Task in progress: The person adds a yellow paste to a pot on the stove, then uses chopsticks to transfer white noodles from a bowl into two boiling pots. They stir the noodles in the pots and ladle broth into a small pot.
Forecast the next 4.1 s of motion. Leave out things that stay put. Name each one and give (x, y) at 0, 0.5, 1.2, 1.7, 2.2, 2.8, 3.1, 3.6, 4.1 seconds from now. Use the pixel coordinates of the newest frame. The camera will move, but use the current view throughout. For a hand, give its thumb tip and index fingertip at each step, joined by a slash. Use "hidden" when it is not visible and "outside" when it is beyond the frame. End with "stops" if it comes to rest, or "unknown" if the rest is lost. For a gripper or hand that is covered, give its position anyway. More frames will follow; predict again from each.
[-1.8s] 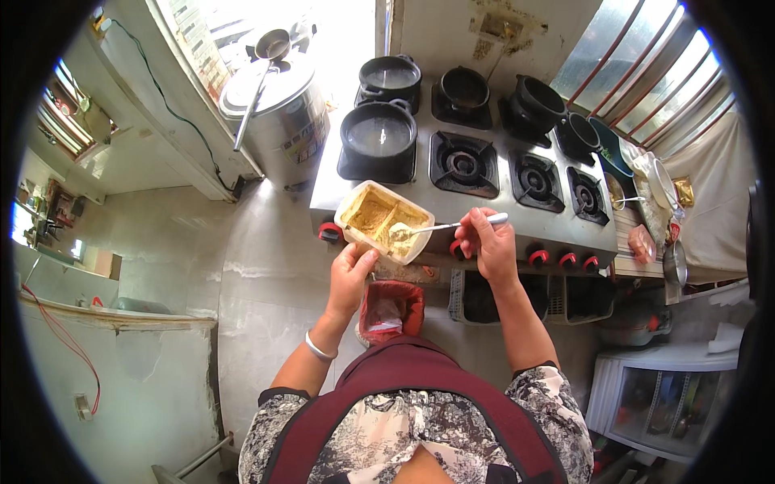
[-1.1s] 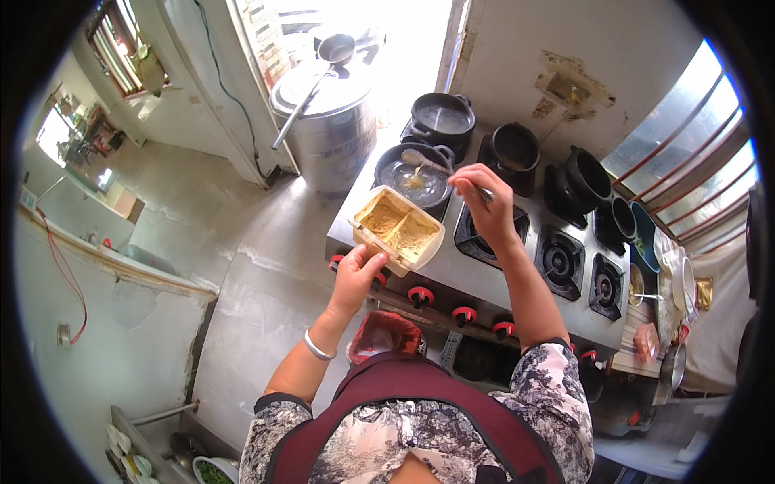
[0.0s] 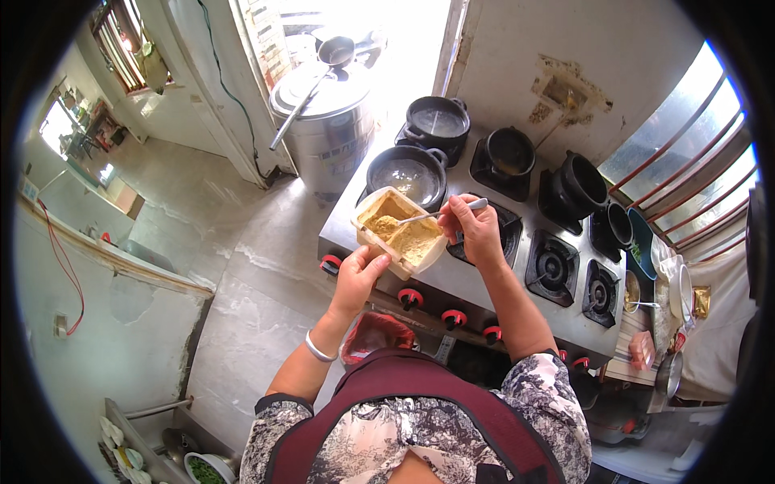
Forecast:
cream two-compartment seasoning box: (400, 231) (398, 235) (401, 247) (401, 243) (400, 237) (374, 240) (372, 236) (377, 230) (379, 229)
small metal seasoning spoon: (427, 215) (435, 189) (424, 227) (427, 229) (434, 218) (457, 107) (465, 111) (428, 245) (437, 228)
left hand: (386, 256)/(389, 253) (383, 263)/(385, 256) (383, 278)/(385, 274) (387, 274)/(387, 273) (385, 264)/(387, 261) (361, 271)/(364, 266) (360, 266)/(363, 261) (369, 266)/(368, 265) (368, 262)/(370, 256)
right hand: (455, 198)/(447, 212) (447, 183)/(443, 184) (440, 211)/(434, 225) (447, 214)/(439, 230) (461, 199)/(453, 212) (463, 104)/(462, 107) (485, 120)/(478, 124) (446, 232)/(441, 244) (465, 209)/(455, 224)

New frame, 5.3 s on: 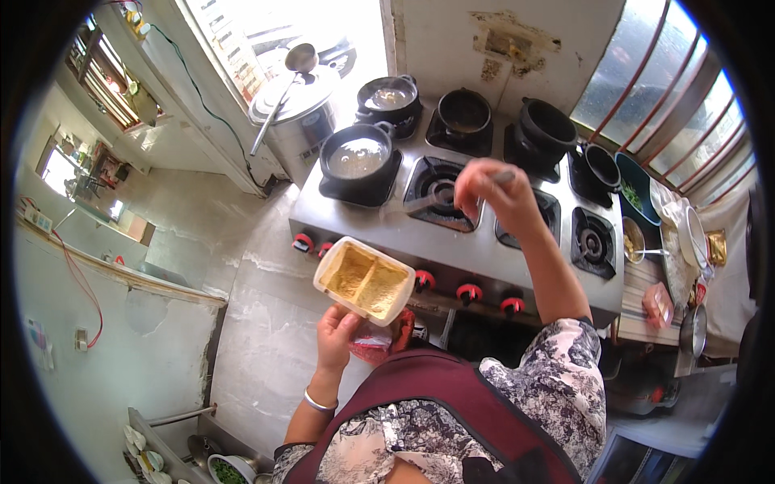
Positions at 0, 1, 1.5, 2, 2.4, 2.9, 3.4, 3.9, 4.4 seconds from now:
cream two-compartment seasoning box: (364, 281) (556, 393) (643, 333) (634, 289) (641, 286) stops
small metal seasoning spoon: (443, 196) (595, 395) (666, 334) (654, 276) stops
left hand: (352, 316)/(356, 305) (512, 400)/(517, 391) (626, 343)/(622, 344) (625, 306)/(618, 306) (619, 318)/(616, 301) (580, 377)/(580, 376) (624, 394)/(623, 393) (629, 393)/(627, 393) (631, 393)/(629, 393)
right hand: (471, 177)/(464, 196) (589, 371)/(578, 372) (634, 370)/(630, 367) (625, 390)/(621, 386) (621, 382)/(616, 380) (631, 390)/(627, 388) (657, 397)/(657, 397) (653, 389)/(656, 389) (658, 391)/(663, 388)

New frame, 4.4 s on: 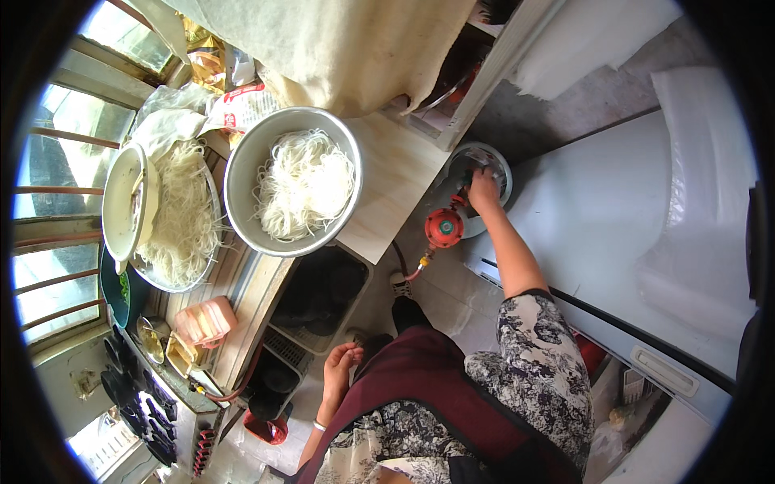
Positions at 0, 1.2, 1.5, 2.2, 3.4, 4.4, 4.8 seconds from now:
cream two-compartment seasoning box: (182, 355) (182, 355) (182, 355) (179, 350) (173, 328) stops
small metal seasoning spoon: (163, 337) (163, 337) (163, 337) (164, 333) (162, 303) hidden hidden
small steel bowl of chopped yellow food: (150, 340) (150, 340) (150, 340) (150, 340) (145, 341) outside outside
large steel serving spoon: (152, 328) (152, 328) (152, 328) (152, 328) (137, 325) outside outside
pair of wooden chopsticks: (138, 179) (138, 179) (138, 179) (138, 179) (117, 204) outside outside
gas cylinder valve knob: (476, 177) (466, 192) (466, 192) hidden hidden hidden hidden
left hand: (350, 351)/(353, 345) (315, 370)/(316, 362) (283, 393)/(282, 386) (190, 356)/(188, 350) (161, 354)/(162, 354) outside outside
right hand: (470, 184)/(474, 169) (395, 282)/(394, 273) (332, 341)/(328, 331) (211, 344)/(208, 340) (110, 170)/(121, 174) outside outside

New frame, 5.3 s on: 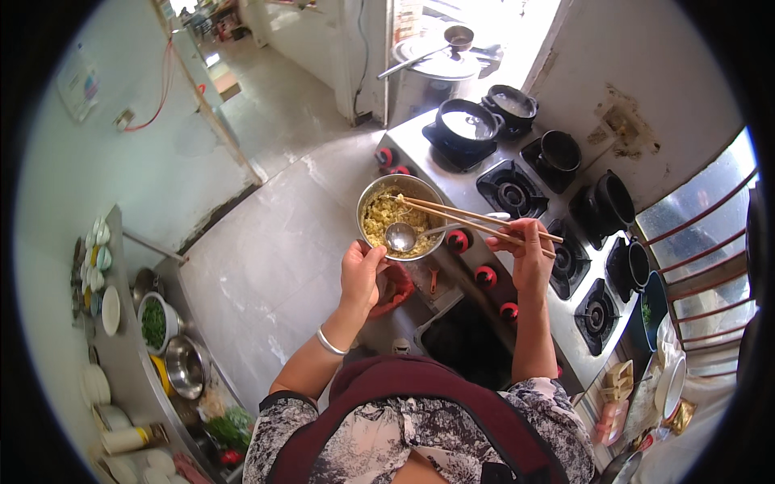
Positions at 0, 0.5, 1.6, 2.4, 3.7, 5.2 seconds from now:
small steel bowl of chopped yellow food: (401, 218) (413, 164) (441, 143) (445, 151) (427, 156) (563, 413)
large steel serving spoon: (441, 229) (444, 181) (470, 158) (459, 168) (463, 171) (558, 446)
pair of wooden chopsticks: (478, 223) (505, 138) (498, 153) (484, 158) (539, 119) (592, 445)
left hand: (379, 246)/(377, 243) (390, 182)/(389, 180) (418, 159)/(415, 159) (422, 169)/(415, 169) (399, 177)/(397, 175) (536, 403)/(541, 395)
right hand: (536, 223)/(514, 225) (530, 133)/(520, 138) (538, 167)/(523, 166) (511, 155)/(498, 160) (558, 120)/(550, 120) (585, 479)/(586, 470)

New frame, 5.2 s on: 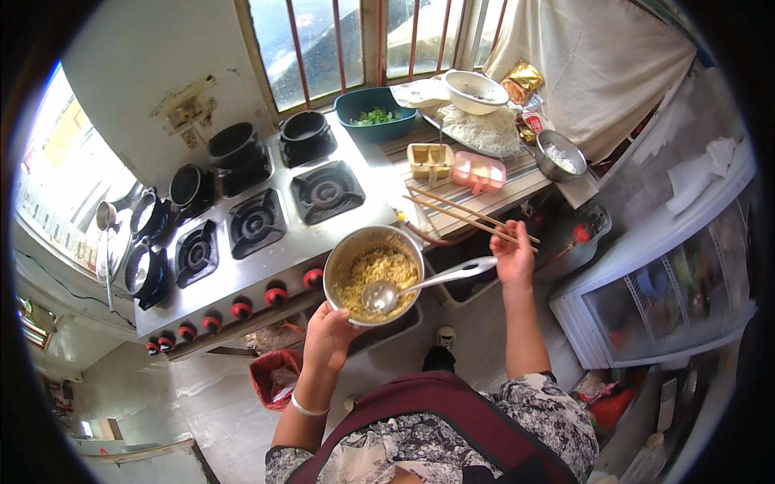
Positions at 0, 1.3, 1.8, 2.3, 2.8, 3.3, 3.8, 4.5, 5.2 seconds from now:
small steel bowl of chopped yellow food: (374, 276) (385, 149) stops
large steel serving spoon: (423, 284) (384, 132) (384, 132) (384, 132) (384, 132) hidden hidden hidden hidden
pair of wooden chopsticks: (472, 217) (553, 188) (591, 173) (601, 178) (539, 173) (414, 307) (261, 341) (152, 324) (130, 222)
large steel noodle bowl: (561, 156) (561, 156) (561, 156) (566, 162) (525, 194) (376, 389) (250, 397) (143, 387) (125, 342)
clump of white noodles: hidden hidden hidden hidden hidden hidden hidden (129, 355) (106, 254)
left hand: (346, 310)/(346, 299) (375, 180)/(378, 181) (537, 167)/(525, 169) (544, 177)/(541, 175) (513, 244)/(503, 240) (399, 417)/(384, 420) (299, 430)/(286, 429) (175, 419)/(171, 416) (148, 381)/(144, 377)
right hand: (524, 224)/(511, 223) (587, 198)/(578, 196) (613, 184)/(606, 182) (620, 176)/(613, 179) (556, 156)/(549, 164) (427, 274)/(422, 290) (263, 316)/(262, 327) (160, 299)/(155, 309) (142, 204)/(136, 211)

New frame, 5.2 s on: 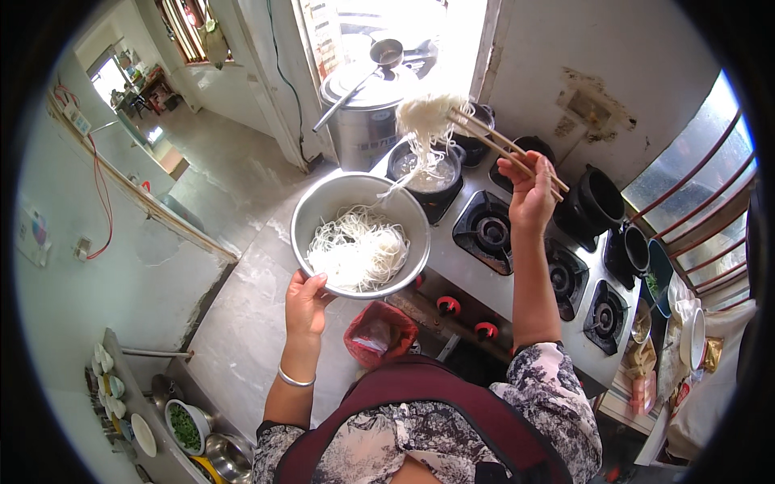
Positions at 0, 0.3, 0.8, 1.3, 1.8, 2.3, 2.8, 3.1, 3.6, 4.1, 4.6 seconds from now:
pair of wooden chopsticks: (506, 149) (482, 167) (459, 141) (483, 164) (425, 192) (393, 239) (457, 179) (497, 133) (512, 125) (480, 116) (481, 129)
large steel noodle bowl: (360, 235) (353, 231) (343, 223) (343, 221) (337, 224) (342, 227) (346, 224) (353, 218) (357, 215) (353, 219) (347, 224)
clump of white noodles: (429, 121) (424, 165) stops
clump of white noodles: hidden hidden hidden hidden hidden (323, 249) (376, 155) (433, 111) (468, 107) (464, 118) (463, 118)
left hand: (323, 277)/(318, 264) (313, 278)/(308, 267) (304, 266)/(301, 253) (303, 263)/(302, 250) (309, 266)/(303, 257) (316, 272)/(311, 262) (316, 265)/(310, 258) (318, 261)/(313, 254) (318, 265)/(313, 257) (312, 273)/(308, 262) (306, 277)/(302, 266)
right hand: (543, 162)/(528, 154) (504, 160)/(492, 161) (476, 120)/(470, 133) (499, 153)/(491, 158) (462, 165)/(450, 177) (425, 222)/(414, 226) (503, 190)/(489, 187) (535, 150)/(522, 143) (536, 132)/(527, 129) (493, 102)/(488, 107) (495, 116)/(489, 124)

